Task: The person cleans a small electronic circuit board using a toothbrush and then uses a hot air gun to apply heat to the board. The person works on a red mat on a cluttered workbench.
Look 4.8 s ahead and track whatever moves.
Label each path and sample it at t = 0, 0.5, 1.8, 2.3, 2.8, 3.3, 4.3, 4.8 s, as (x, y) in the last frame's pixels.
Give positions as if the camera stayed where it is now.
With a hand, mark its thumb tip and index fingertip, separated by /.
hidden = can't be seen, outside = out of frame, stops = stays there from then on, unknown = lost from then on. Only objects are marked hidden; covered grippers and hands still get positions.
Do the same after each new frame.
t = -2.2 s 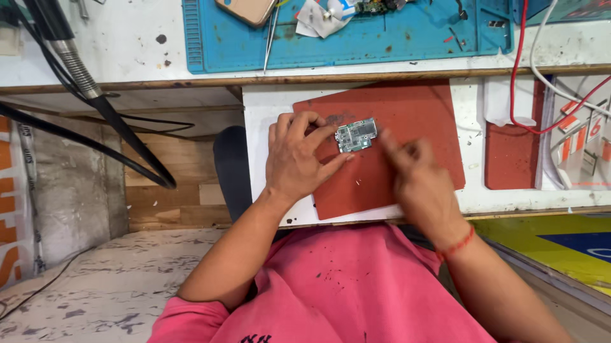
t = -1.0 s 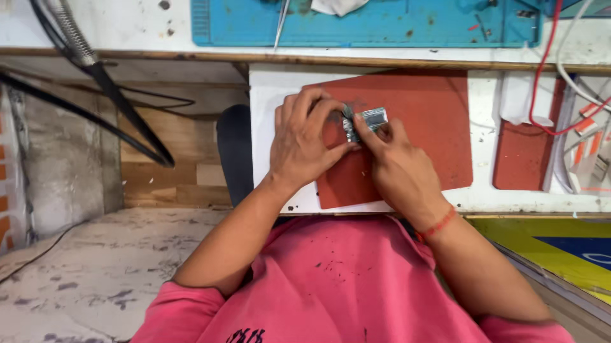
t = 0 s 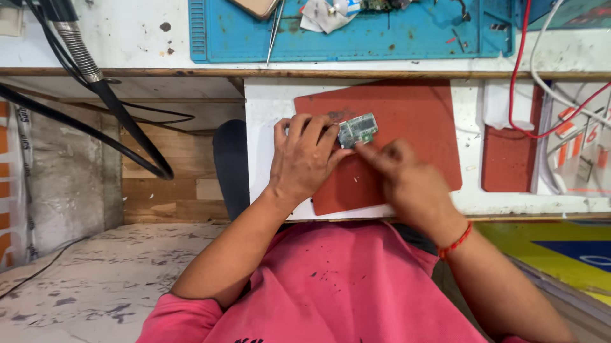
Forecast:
small green circuit board: (358, 130) (356, 131) (355, 130) (357, 131) (366, 140) (357, 144) (356, 129) (353, 130)
purple and teal toothbrush: (361, 148) (379, 151) (359, 148) (365, 155) (367, 145) (370, 159) (367, 137) (351, 146)
right hand: (395, 168)/(367, 140) (395, 176)/(375, 143) (385, 162)/(364, 132) (392, 177)/(367, 144) (392, 169)/(369, 138) (391, 182)/(369, 151) (390, 159)/(367, 127) (386, 162)/(358, 131)

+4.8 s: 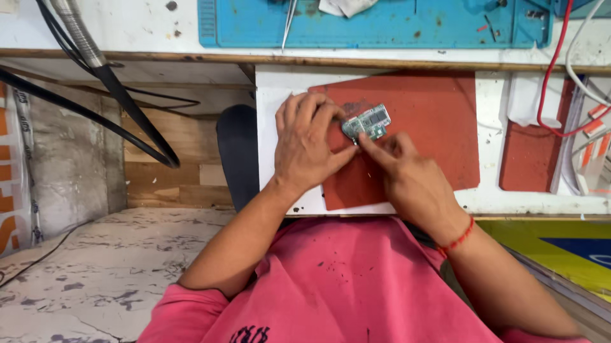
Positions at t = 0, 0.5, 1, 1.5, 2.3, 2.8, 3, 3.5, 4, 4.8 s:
purple and teal toothbrush: (363, 141) (373, 147) (364, 142) (370, 142) (379, 117) (375, 138) (375, 137) (386, 128) (390, 116) (362, 155)
right hand: (399, 159)/(371, 126) (399, 168)/(373, 137) (397, 159)/(372, 130) (402, 161)/(372, 129) (402, 148)/(380, 115) (407, 161)/(383, 130) (406, 156)/(384, 125) (406, 155)/(383, 122) (411, 150)/(386, 118) (396, 175)/(370, 142)

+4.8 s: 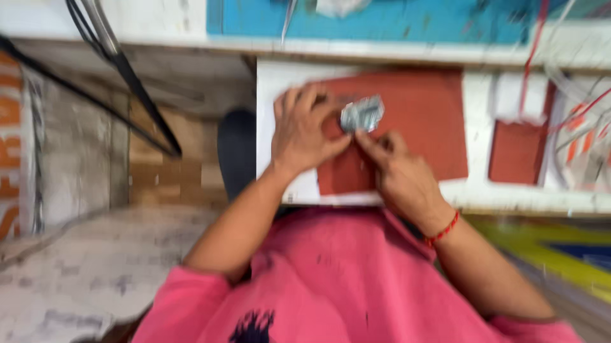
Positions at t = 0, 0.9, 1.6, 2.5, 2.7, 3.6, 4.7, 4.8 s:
purple and teal toothbrush: (361, 136) (371, 117) (364, 130) (369, 132) (385, 108) (379, 121) (372, 123) (366, 123)
right hand: (393, 156)/(369, 124) (389, 142)/(371, 111) (387, 152)/(366, 120) (391, 145)/(371, 117) (397, 144)/(374, 116) (393, 148)/(370, 118) (395, 140)/(375, 111) (389, 144)/(366, 117)

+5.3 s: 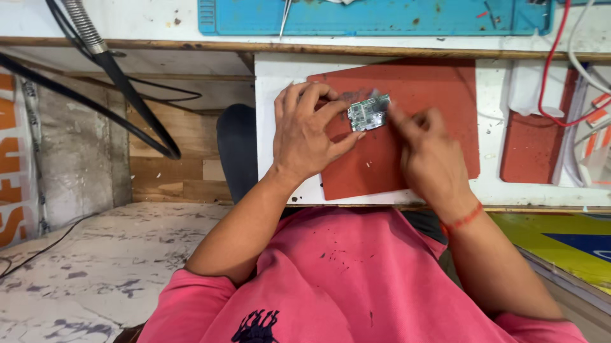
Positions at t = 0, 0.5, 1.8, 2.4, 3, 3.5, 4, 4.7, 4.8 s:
small green circuit board: (368, 113) (369, 113) (375, 114) (369, 128) stops
purple and teal toothbrush: (390, 111) (385, 108) (377, 135) (415, 111) (476, 125) (471, 138) stops
black hot air gun with hose: (74, 3) (74, 3) (74, 3) (74, 3) outside (379, 144) (324, 172) (304, 176) (304, 178)
left hand: (358, 136)/(347, 106) (359, 137)/(348, 105) (361, 138)/(352, 109) (356, 137)/(339, 97) outside (304, 147)/(274, 125) (306, 139)/(315, 131) (299, 121)/(306, 116) (305, 127)/(311, 121)
right hand: (402, 148)/(379, 118) (404, 147)/(380, 118) (408, 155)/(386, 121) (431, 135)/(419, 112) (467, 134)/(488, 116) (371, 119)/(374, 82) (365, 166)/(367, 128) (390, 125)/(380, 104) (387, 128)/(379, 105)

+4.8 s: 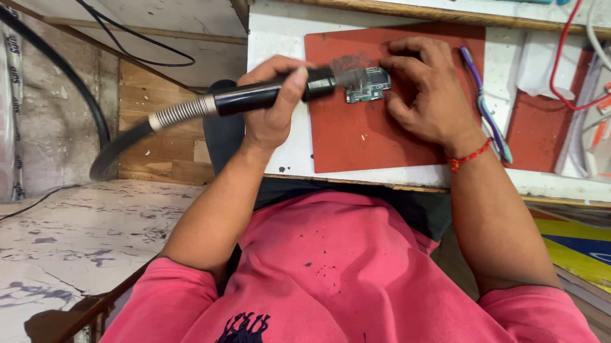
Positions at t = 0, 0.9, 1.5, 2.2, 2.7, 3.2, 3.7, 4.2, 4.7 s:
black hot air gun with hose: (284, 91) (284, 102) (294, 115) (290, 95) (292, 104) (305, 115) (311, 109) (301, 100) (306, 101)
left hand: (303, 75)/(311, 73) (308, 92)/(308, 85) (305, 99)/(309, 92) (313, 89)/(309, 81) (312, 90)/(305, 78) (320, 98)/(316, 86) (331, 98)/(324, 83) (326, 93)/(317, 79) (324, 89)/(317, 74)
right hand: (395, 91)/(388, 63) (395, 94)/(386, 65) (403, 92)/(391, 62) (391, 85)/(382, 58) (393, 75)/(393, 46) (395, 81)/(390, 54) (399, 77)/(393, 49) (399, 70)/(393, 41) (394, 74)/(391, 46)

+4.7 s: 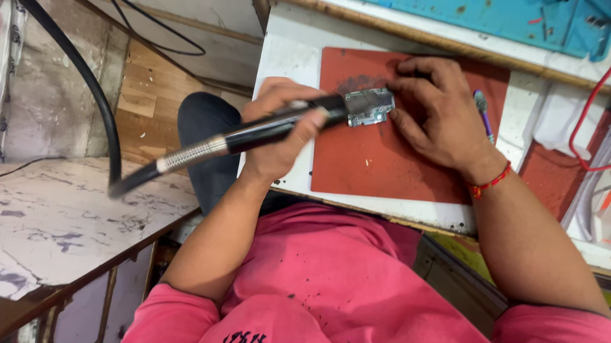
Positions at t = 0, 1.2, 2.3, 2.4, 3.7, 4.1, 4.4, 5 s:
small green circuit board: (369, 107) (380, 97) (377, 107) (376, 106) stops
black hot air gun with hose: (296, 123) (288, 129) (290, 122) (294, 125) (292, 126) (283, 117) (299, 135) (290, 119)

